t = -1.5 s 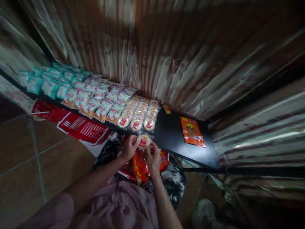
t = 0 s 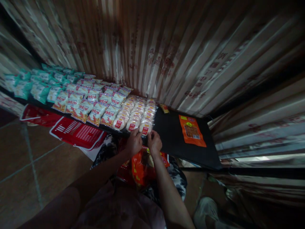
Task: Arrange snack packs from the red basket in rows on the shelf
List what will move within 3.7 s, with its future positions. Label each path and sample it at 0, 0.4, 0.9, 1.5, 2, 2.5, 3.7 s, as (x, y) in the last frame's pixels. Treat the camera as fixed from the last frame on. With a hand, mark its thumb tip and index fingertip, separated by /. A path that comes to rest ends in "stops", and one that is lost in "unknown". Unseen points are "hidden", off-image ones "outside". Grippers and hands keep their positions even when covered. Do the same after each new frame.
round rice cracker pack with red label: (151, 161) (151, 161) (151, 161) (153, 161) (150, 160) (146, 159) (135, 167)
left hand: (139, 139)/(144, 133) (140, 140)/(145, 135) (143, 152)/(149, 149) (146, 169)/(151, 164) (145, 172)/(150, 163) (143, 172)/(145, 163) (132, 170)/(135, 166)
right hand: (150, 133)/(151, 132) (150, 133)/(152, 131) (158, 148)/(156, 143) (157, 166)/(158, 160) (156, 165)/(159, 160) (147, 164)/(145, 161) (144, 170)/(148, 164)

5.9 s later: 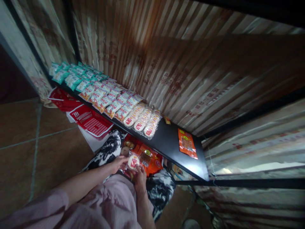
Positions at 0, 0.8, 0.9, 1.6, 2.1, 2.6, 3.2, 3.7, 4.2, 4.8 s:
round rice cracker pack with red label: (133, 162) (133, 162) (133, 160) (135, 157) (138, 152) (138, 153) (139, 148) (143, 143) (149, 137) (148, 134)
left hand: (131, 158)/(128, 161) (132, 163)/(130, 163) (132, 160)/(130, 161) (132, 156)/(131, 155) (134, 150)/(134, 150) (134, 152)/(134, 151) (135, 148)/(134, 148) (138, 142)/(138, 141) (143, 137)/(145, 135) (142, 137)/(144, 133)
right hand: (137, 165)/(137, 165) (138, 163)/(137, 164) (137, 164)/(136, 163) (138, 160)/(138, 158) (142, 156)/(141, 153) (142, 155)/(143, 152) (143, 150)/(144, 147) (148, 147)/(149, 145) (152, 140)/(153, 139) (151, 138)/(153, 137)

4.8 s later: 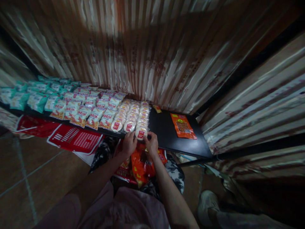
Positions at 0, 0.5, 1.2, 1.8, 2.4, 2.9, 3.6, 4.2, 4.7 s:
left hand: (135, 138)/(136, 133) (136, 137)/(139, 130) (141, 135)/(142, 128) (140, 135)/(141, 128) (140, 135)/(141, 128) (141, 136)/(141, 127) stops

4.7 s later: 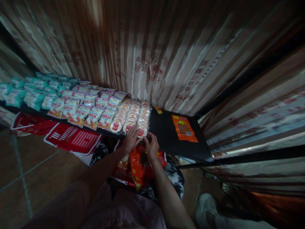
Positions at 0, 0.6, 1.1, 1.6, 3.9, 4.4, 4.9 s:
left hand: (141, 139)/(141, 130) (136, 145)/(138, 136) (137, 141)/(139, 136) (137, 140)/(139, 135) unknown
right hand: (146, 137)/(147, 133) (151, 137)/(151, 134) (146, 139)/(145, 137) (145, 140)/(143, 135) (124, 156)/(124, 153) (121, 161)/(120, 160) unknown

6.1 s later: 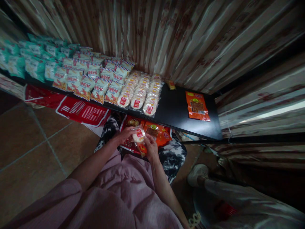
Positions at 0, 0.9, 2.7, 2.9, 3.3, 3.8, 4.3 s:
round rice cracker pack with red label: (139, 135) (143, 134) (140, 130) (142, 131) (142, 131) (140, 124) (135, 110)
left hand: (138, 132)/(139, 132) (139, 137)/(136, 130) (137, 131)/(140, 130) (137, 132)/(139, 132) (139, 134)/(138, 133) (133, 128)/(135, 125) (128, 115)/(131, 110)
right hand: (145, 137)/(145, 136) (146, 137)/(149, 133) (142, 137)/(142, 134) (140, 136)/(141, 133) (141, 136)/(140, 134) (144, 128)/(148, 122) (140, 118)/(142, 110)

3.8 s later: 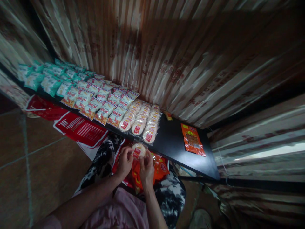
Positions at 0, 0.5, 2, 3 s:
round rice cracker pack with red label: (149, 136) (149, 136) (151, 131) (151, 127)
round rice cracker pack with red label: (138, 151) (135, 137) (138, 130) (139, 128)
left hand: (130, 155)/(133, 152) (127, 140)/(131, 136) (136, 135)/(136, 125) (138, 133)/(137, 123)
right hand: (142, 157)/(146, 151) (139, 145)/(141, 137) (146, 138)/(148, 132) (145, 132)/(148, 126)

